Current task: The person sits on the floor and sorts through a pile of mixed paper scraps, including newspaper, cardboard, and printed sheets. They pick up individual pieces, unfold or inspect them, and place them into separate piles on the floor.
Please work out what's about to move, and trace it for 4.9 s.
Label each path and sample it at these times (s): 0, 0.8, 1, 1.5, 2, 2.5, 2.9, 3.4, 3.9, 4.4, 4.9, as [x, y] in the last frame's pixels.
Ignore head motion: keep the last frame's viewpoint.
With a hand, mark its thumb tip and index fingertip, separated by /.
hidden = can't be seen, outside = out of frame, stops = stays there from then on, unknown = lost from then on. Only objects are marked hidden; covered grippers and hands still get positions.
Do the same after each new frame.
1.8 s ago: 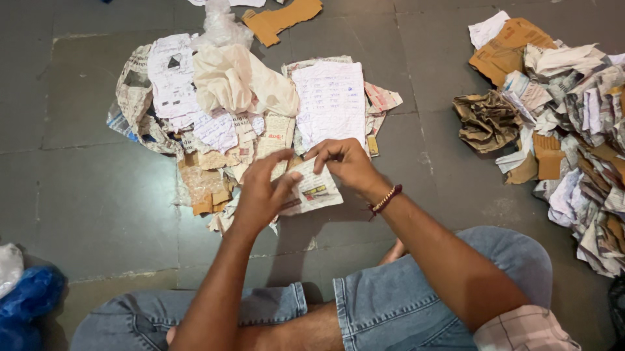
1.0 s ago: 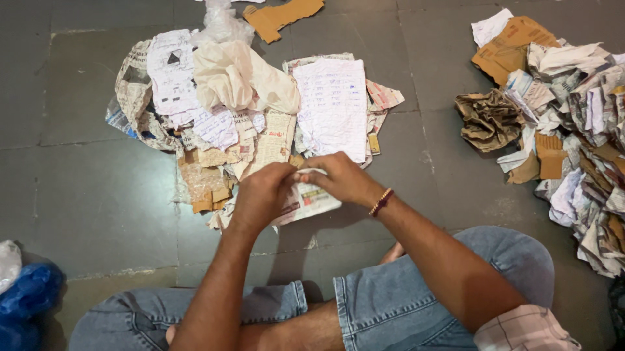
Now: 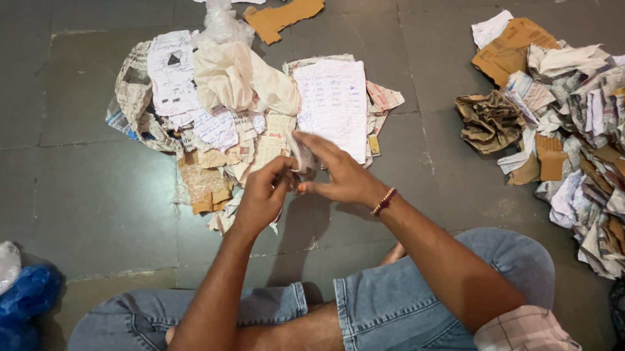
folded newspaper scrap: [301, 156] [409, 73] [554, 58] [544, 134] [548, 140] [554, 148] stops
large white handwritten sheet: [331, 105] [331, 105] [331, 105] [331, 105] [331, 105] [331, 105] [332, 108] [337, 109] [316, 162] [278, 161] [292, 169]
left hand: [289, 177]/[295, 168] [271, 158]/[275, 149] [272, 159]/[275, 151] [279, 165]/[280, 151] [279, 167]/[280, 153] [276, 170]/[278, 155] [276, 169]/[278, 155] [276, 169]/[269, 141] [288, 169]/[274, 137] [283, 161]/[270, 150] [263, 154]/[258, 138]
right hand: [297, 192]/[294, 132] [418, 91]/[405, 73] [563, 83]/[566, 51] [507, 154]/[540, 130] [523, 106]/[533, 90] [360, 136]/[362, 114] [356, 164]/[345, 142] [355, 114]/[357, 106] [360, 110]/[346, 100] [301, 179]/[298, 137] [317, 159]/[310, 139]

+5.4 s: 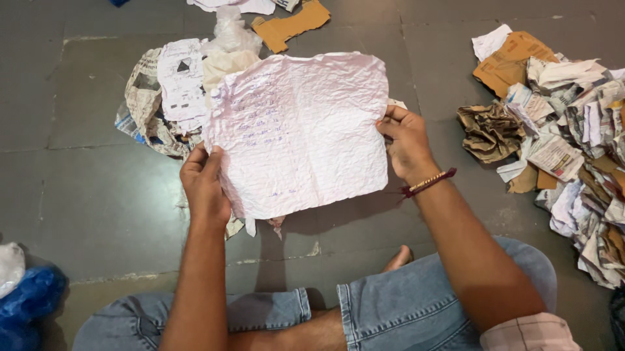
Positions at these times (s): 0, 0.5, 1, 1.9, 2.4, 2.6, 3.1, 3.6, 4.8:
large white handwritten sheet: [298, 135] [298, 154] [311, 147] [309, 154] [299, 167] [297, 168] [309, 149] [468, 62] outside
left hand: [218, 148]/[220, 138] [306, 178]/[299, 142] [264, 152]/[241, 126] [280, 163]/[259, 127] [266, 150]/[264, 143] [265, 149]/[258, 135] [264, 153]/[258, 148] stops
right hand: [374, 123]/[372, 114] [312, 161]/[305, 157] [329, 151]/[322, 138] [329, 154]/[335, 106] [319, 166]/[319, 147] [317, 164]/[315, 141] [333, 145]/[335, 130] [455, 79]/[467, 59] [557, 138]/[614, 112]

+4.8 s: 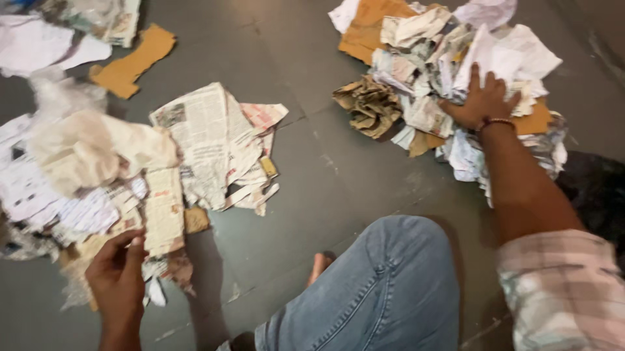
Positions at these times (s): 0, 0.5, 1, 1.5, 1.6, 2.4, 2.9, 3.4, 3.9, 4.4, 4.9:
large white handwritten sheet: [508, 60] [405, 141] stops
white plastic bag with red print: [96, 148] [96, 148] [96, 148] [96, 148] [96, 148] [122, 152] [147, 192] [174, 229] [207, 223] [159, 241] [184, 240]
left hand: [139, 240]/[140, 232] [133, 241]/[133, 232] [167, 244]/[153, 226] [168, 239]/[163, 225] [168, 236]/[164, 221] [111, 186]/[89, 173] [85, 226]/[87, 220] [85, 240]/[88, 234] [158, 236]/[152, 220] [122, 249]/[113, 224] [187, 259]/[170, 226]
right hand: [439, 105]/[478, 65] [386, 78]/[420, 23] [229, 219]/[226, 198] [232, 231]/[230, 218] [230, 231]/[227, 219] [232, 236]/[228, 223] [213, 218]/[219, 165] [235, 185]/[227, 185] [239, 181]/[236, 169] [206, 253]/[182, 190] [221, 237]/[203, 221]

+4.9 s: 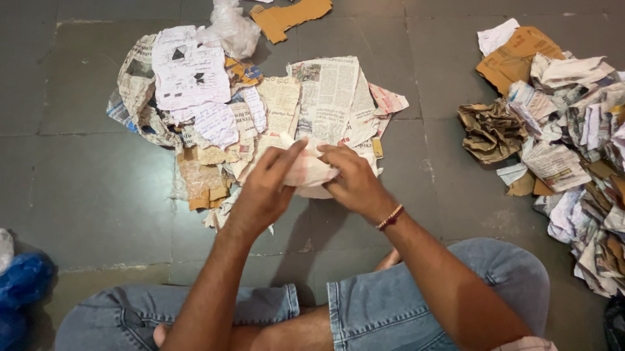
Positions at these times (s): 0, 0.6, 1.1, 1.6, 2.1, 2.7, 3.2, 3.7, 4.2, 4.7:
white plastic bag with red print: [305, 166] [278, 142] [258, 132] [259, 124] [251, 125] [275, 118] [358, 122] [329, 144] [320, 160] [292, 167]
tiny white torn scrap: hidden [358, 222] [358, 222] [362, 163] [545, 101] hidden hidden hidden hidden hidden
left hand: [300, 183]/[304, 147] [212, 137]/[212, 127] [217, 139]/[224, 125] [212, 134]/[216, 120] [201, 133]/[203, 119] [226, 139]/[238, 116] [294, 162]/[300, 149] [273, 156]/[290, 154] [325, 200]/[311, 151] [293, 175]/[291, 169]
right hand: [325, 179]/[319, 158] [373, 130]/[377, 119] [357, 216]/[349, 196] [357, 151]/[359, 142] [557, 96]/[563, 92] [376, 166]/[368, 167] [386, 114]/[379, 94] [362, 136]/[361, 120] [318, 188]/[310, 149] [334, 163]/[329, 115]

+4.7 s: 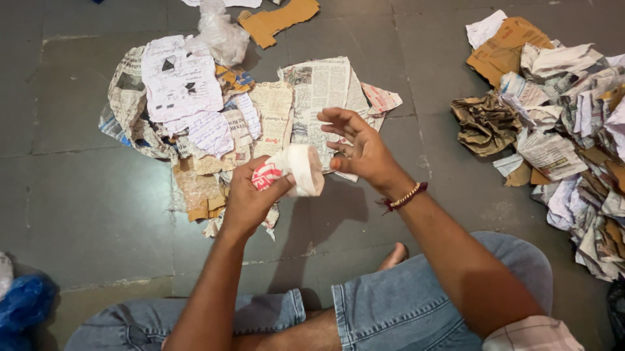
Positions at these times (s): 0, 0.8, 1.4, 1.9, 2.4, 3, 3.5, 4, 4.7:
white plastic bag with red print: [291, 172] [297, 166] [291, 166] [292, 170] [292, 170] [296, 157] [227, 147] [24, 215] outside
left hand: [292, 180]/[290, 174] [288, 172]/[276, 150] [291, 168]/[283, 147] [294, 170]/[282, 160] [286, 164]/[278, 160] [298, 175]/[282, 144] [234, 147]/[231, 141] [22, 211]/outside outside
right hand: [332, 165]/[326, 118] [316, 166]/[315, 153] [305, 180]/[299, 161] [308, 170]/[307, 164] [309, 170]/[307, 159] [320, 158]/[311, 156] [313, 170]/[305, 167] [326, 177]/[322, 168] [342, 161]/[336, 155]

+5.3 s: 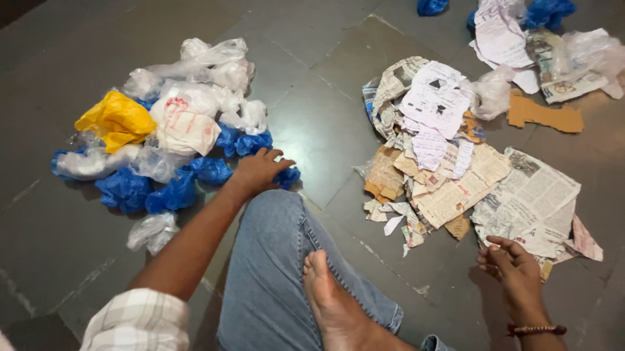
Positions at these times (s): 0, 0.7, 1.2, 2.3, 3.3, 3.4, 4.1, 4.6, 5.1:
small crumpled blue plastic bag: [285, 177] [144, 97] [139, 105] hidden hidden hidden hidden hidden hidden
small white handwritten paper scrap: [429, 148] [429, 148] [429, 148] [443, 138] [464, 218] [475, 223] [472, 232] [472, 220] [476, 223]
left hand: [277, 185]/[292, 162] [138, 104]/[116, 100] [255, 114]/[247, 91] [437, 152]/[433, 146] [466, 195]/[465, 169] [470, 210]/[470, 185] [472, 216]/[475, 214] stops
right hand: [495, 248]/[489, 241] [490, 243]/[485, 236] [490, 242]/[486, 235] [468, 237]/[469, 229] [469, 225]/[470, 222] [484, 229]/[489, 214] [502, 240]/[491, 230] [472, 229]/[474, 220] [484, 227]/[483, 223]

